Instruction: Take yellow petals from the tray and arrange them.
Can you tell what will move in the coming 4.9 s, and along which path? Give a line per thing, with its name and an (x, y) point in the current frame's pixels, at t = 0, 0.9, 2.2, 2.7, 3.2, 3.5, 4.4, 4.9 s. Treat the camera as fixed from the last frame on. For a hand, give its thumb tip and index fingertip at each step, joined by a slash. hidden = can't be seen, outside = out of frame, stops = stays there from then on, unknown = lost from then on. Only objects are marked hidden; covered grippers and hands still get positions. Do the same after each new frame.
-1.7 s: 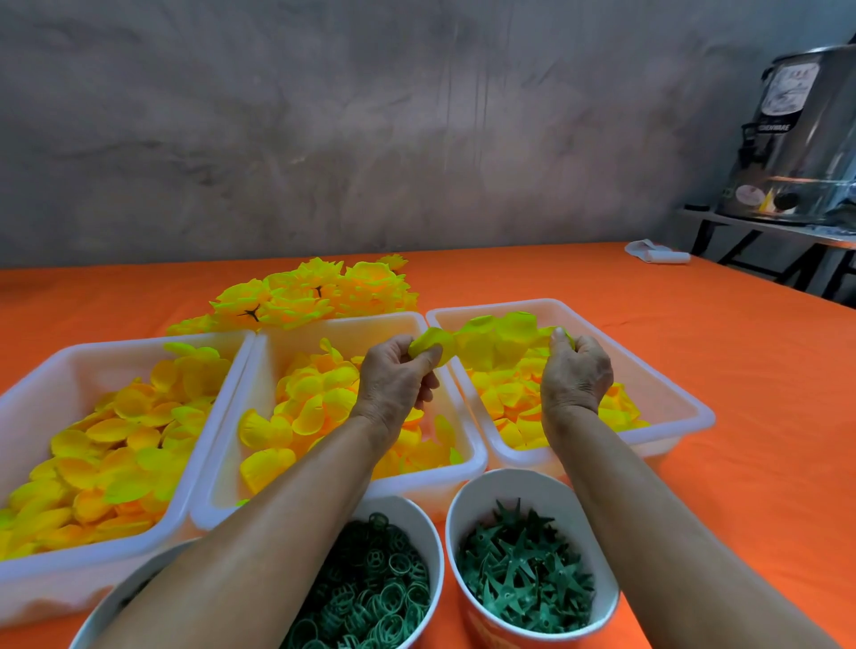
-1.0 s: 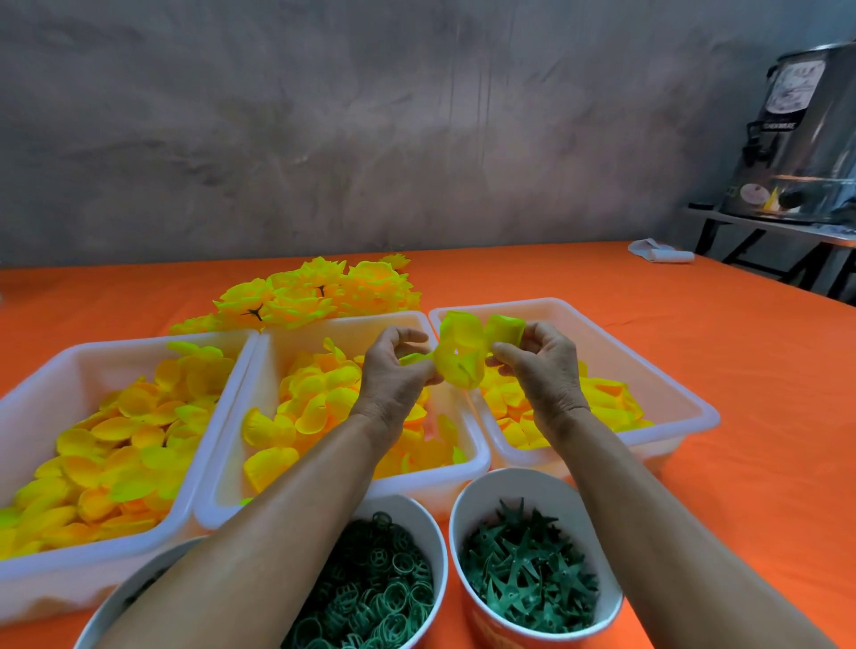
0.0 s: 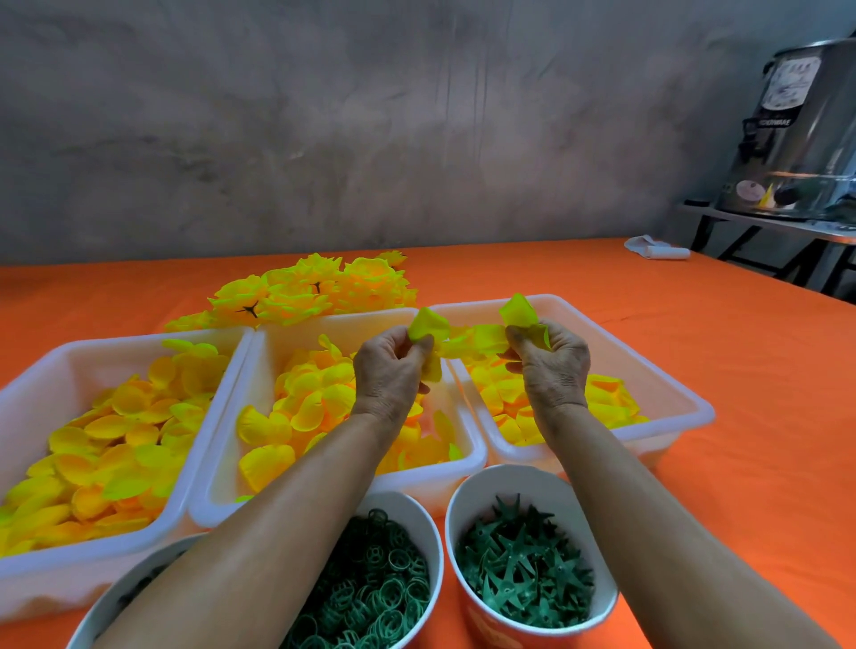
yellow fabric petal piece: (449, 339) (450, 341) (486, 319) (508, 360) (511, 364) (515, 367) hidden hidden
yellow fabric petal piece: (504, 333) (526, 342) (526, 385) (540, 420) stops
left hand: (428, 333)/(435, 334) (432, 342)/(436, 335) (467, 311)/(466, 314) (493, 357)/(481, 366) (521, 389)/(499, 349) (523, 409)/(524, 342) (523, 404)/(517, 407) (523, 403)/(519, 407)
right hand: (508, 325)/(506, 326) (533, 349)/(528, 349) (515, 354)/(523, 349) (566, 386)/(552, 361) (565, 411)/(560, 390) (590, 416)/(569, 406) (585, 419)/(576, 413) (577, 413)/(573, 404)

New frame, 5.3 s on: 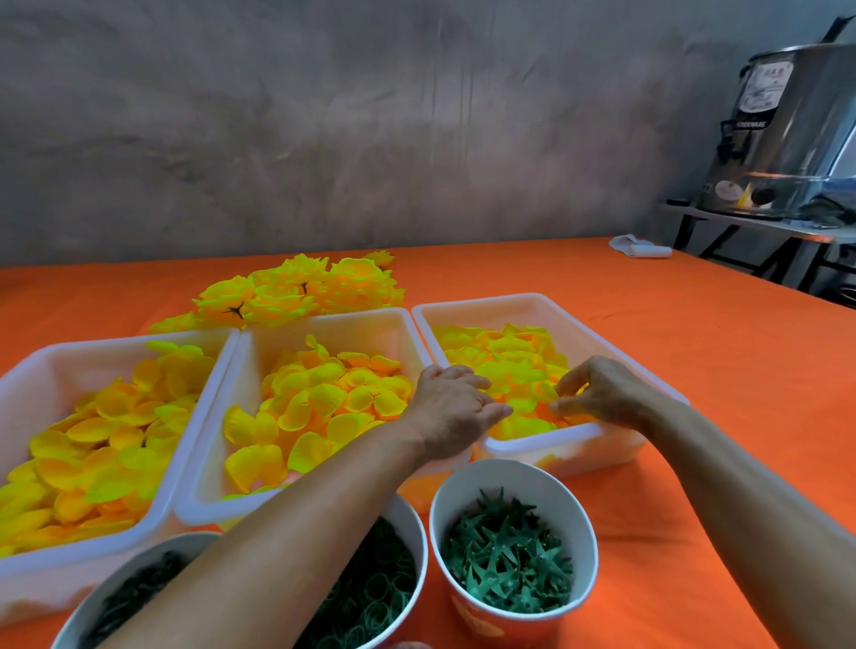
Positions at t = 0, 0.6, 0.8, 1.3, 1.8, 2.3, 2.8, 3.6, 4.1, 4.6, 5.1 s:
yellow fabric petal piece: hidden (587, 354) (564, 345) (514, 367) (567, 341) (525, 352) (541, 357) (502, 363) (499, 376) (487, 363) (489, 365)
yellow fabric petal piece: hidden (587, 359) (564, 352) (511, 375) (511, 385) (511, 385) (518, 416) hidden hidden hidden hidden
left hand: (506, 399)/(502, 404) (505, 402)/(501, 407) (508, 403)/(496, 353) (500, 386)/(490, 372) (485, 374)/(478, 368) (476, 357)/(476, 348) (484, 373)/(487, 325) (483, 349)/(473, 339) (483, 365)/(465, 369) (472, 350)/(449, 367) (467, 348)/(455, 346)
right hand: (547, 408)/(554, 398) (583, 348)/(602, 361) (559, 340)/(577, 351) (513, 372)/(516, 369) (576, 327)/(570, 329) (530, 357)/(509, 351) (545, 341)/(543, 339) (491, 346)/(490, 346) (492, 360)/(507, 367) (497, 364)/(498, 353) (500, 356)/(514, 366)

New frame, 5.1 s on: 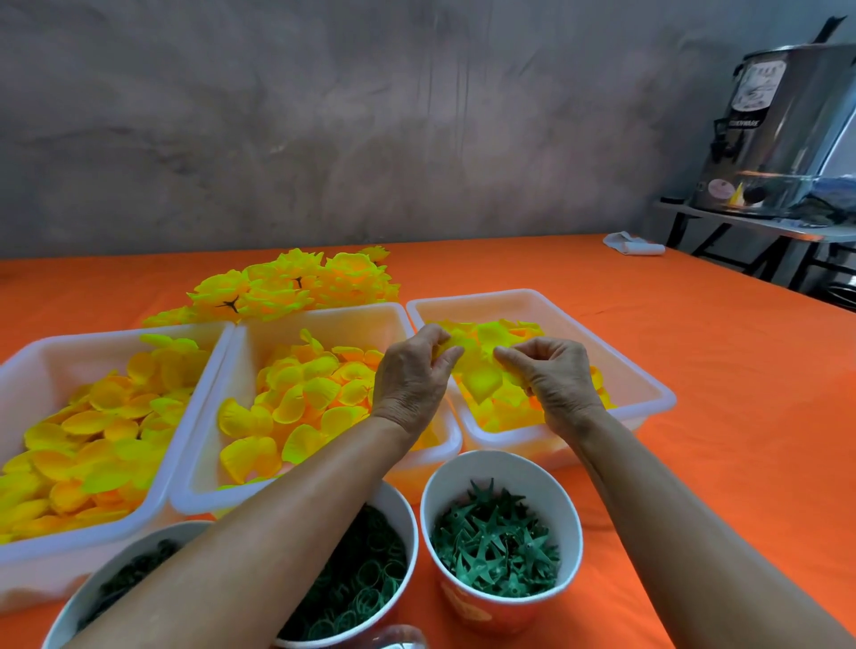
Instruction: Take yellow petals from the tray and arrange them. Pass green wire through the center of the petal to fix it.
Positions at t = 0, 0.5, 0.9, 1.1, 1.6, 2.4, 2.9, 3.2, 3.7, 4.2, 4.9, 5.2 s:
yellow fabric petal piece: (481, 359) (481, 368) (489, 378) (493, 385) hidden hidden hidden hidden hidden hidden hidden hidden
small green plastic flower center: hidden hidden hidden hidden hidden hidden (139, 555) (126, 555) (161, 583) (179, 613) outside outside
left hand: (460, 342)/(448, 340) (428, 322)/(425, 336) (375, 356)/(376, 370) (348, 375)/(349, 387) (254, 447)/(257, 446) (167, 610)/(166, 594) (132, 554)/(126, 546) (119, 566)/(119, 548) (88, 632)/(121, 583) outside outside outside
right hand: (492, 350)/(505, 360) (502, 350)/(499, 352) (505, 357)/(505, 354) (502, 353)/(504, 351) (452, 366)/(451, 361) (171, 574)/(182, 571) (112, 606)/(133, 550) (129, 572)/(113, 555) (168, 577)/(164, 583) outside/(186, 612) outside outside

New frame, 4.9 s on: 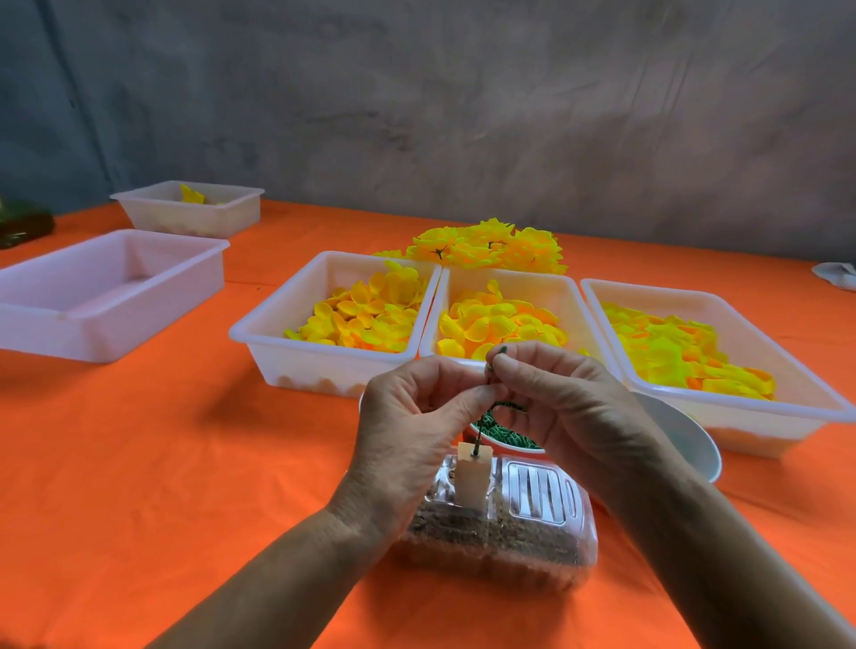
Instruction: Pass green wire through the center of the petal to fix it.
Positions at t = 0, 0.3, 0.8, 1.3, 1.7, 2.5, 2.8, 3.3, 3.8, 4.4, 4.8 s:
small green plastic flower center: (496, 356) (495, 360) (494, 361) (501, 359) (493, 366) (495, 362) (490, 374) (477, 426) (480, 433) (475, 442) (473, 442)
left hand: (509, 392)/(508, 382) (507, 395)/(502, 388) (505, 391)/(502, 384) (509, 388)/(500, 386) (500, 389)/(494, 389) (503, 385)/(496, 386) (507, 390)/(498, 394) (470, 428)/(481, 414) (494, 420)/(488, 423) (414, 360)/(415, 379) (372, 315)/(366, 327)
right hand: (498, 368)/(489, 364) (495, 374)/(488, 371) (496, 378)/(481, 375) (498, 372)/(491, 376) (493, 370)/(482, 364) (496, 372)/(483, 377) (479, 384)/(476, 387) (469, 433)/(471, 436) (470, 435)/(475, 438) (468, 445)/(476, 451) (472, 446)/(476, 448)

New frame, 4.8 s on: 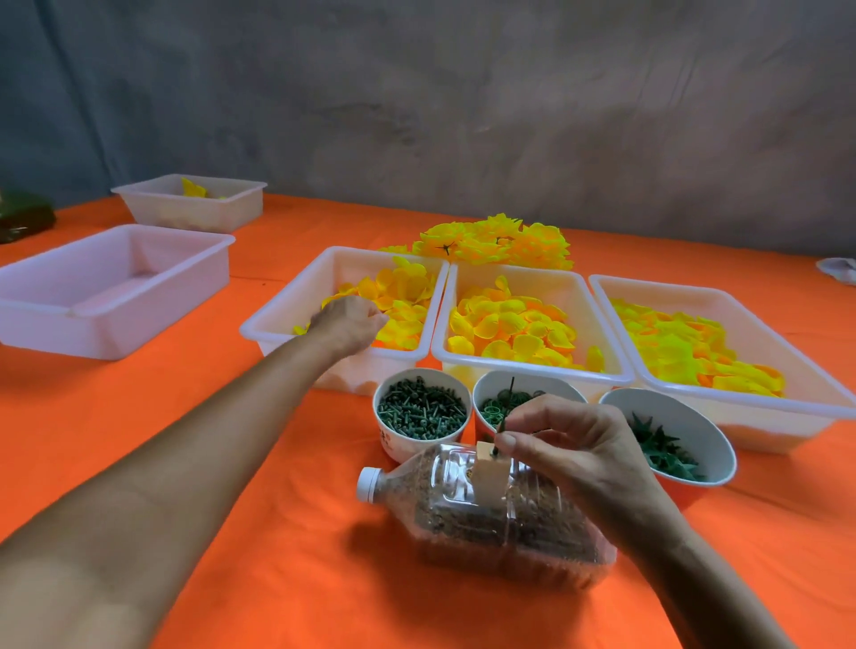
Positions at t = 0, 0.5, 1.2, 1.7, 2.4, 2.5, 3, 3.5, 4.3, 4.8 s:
yellow four-lobed fabric petal: hidden hidden hidden (445, 279) (558, 282) (560, 282) (531, 347) (516, 357) (511, 375) (512, 379)
left hand: (383, 313)/(377, 324) (393, 320)/(384, 336) (393, 325)/(406, 325) (420, 271)/(431, 264) (565, 268)/(540, 261) (563, 285)/(541, 266) (530, 348)/(531, 347) (515, 368)/(516, 375) (507, 378)/(508, 382) (510, 378)/(510, 384)
right hand: (496, 447)/(500, 449) (496, 443)/(500, 442) (499, 441)/(503, 440) (540, 381)/(530, 376) (540, 277)/(544, 265) (544, 280)/(542, 263) (545, 360)/(521, 341) (525, 372)/(506, 340) (505, 377)/(509, 358) (508, 381)/(509, 362)

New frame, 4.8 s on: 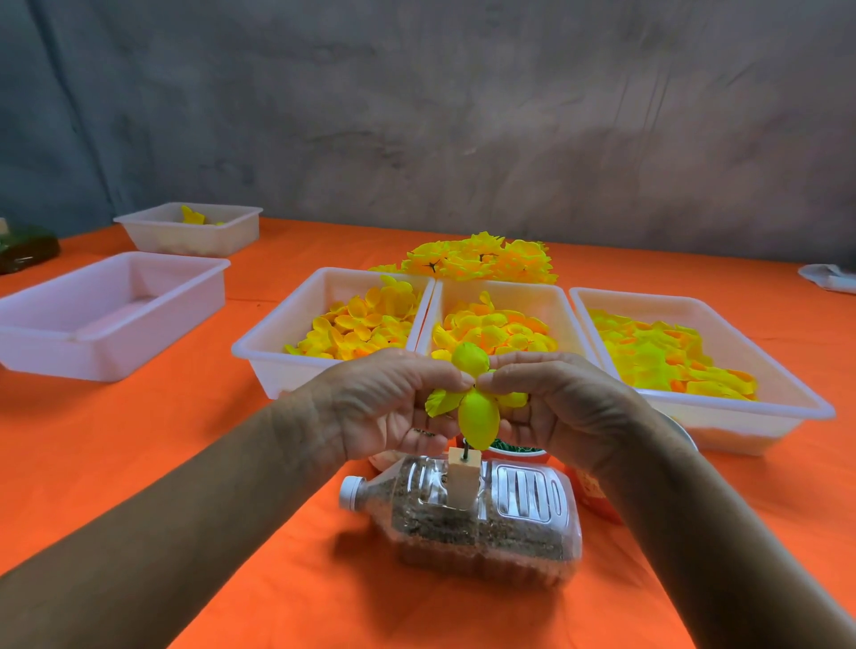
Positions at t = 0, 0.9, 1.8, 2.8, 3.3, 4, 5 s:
yellow four-lobed fabric petal: (475, 387) (472, 407) (470, 430) (468, 442) (466, 445) (465, 446) (470, 451)
left hand: (474, 386)/(474, 392) (466, 401)/(474, 406) (463, 428)/(457, 428) (461, 434)/(448, 437) (462, 442)/(450, 440) (454, 447)/(444, 446) (477, 448)/(476, 436)
right hand: (469, 389)/(471, 371) (467, 407)/(462, 393) (467, 434)/(471, 419) (472, 442)/(463, 425) (466, 446)/(460, 428) (471, 447)/(469, 430) (477, 437)/(479, 426)

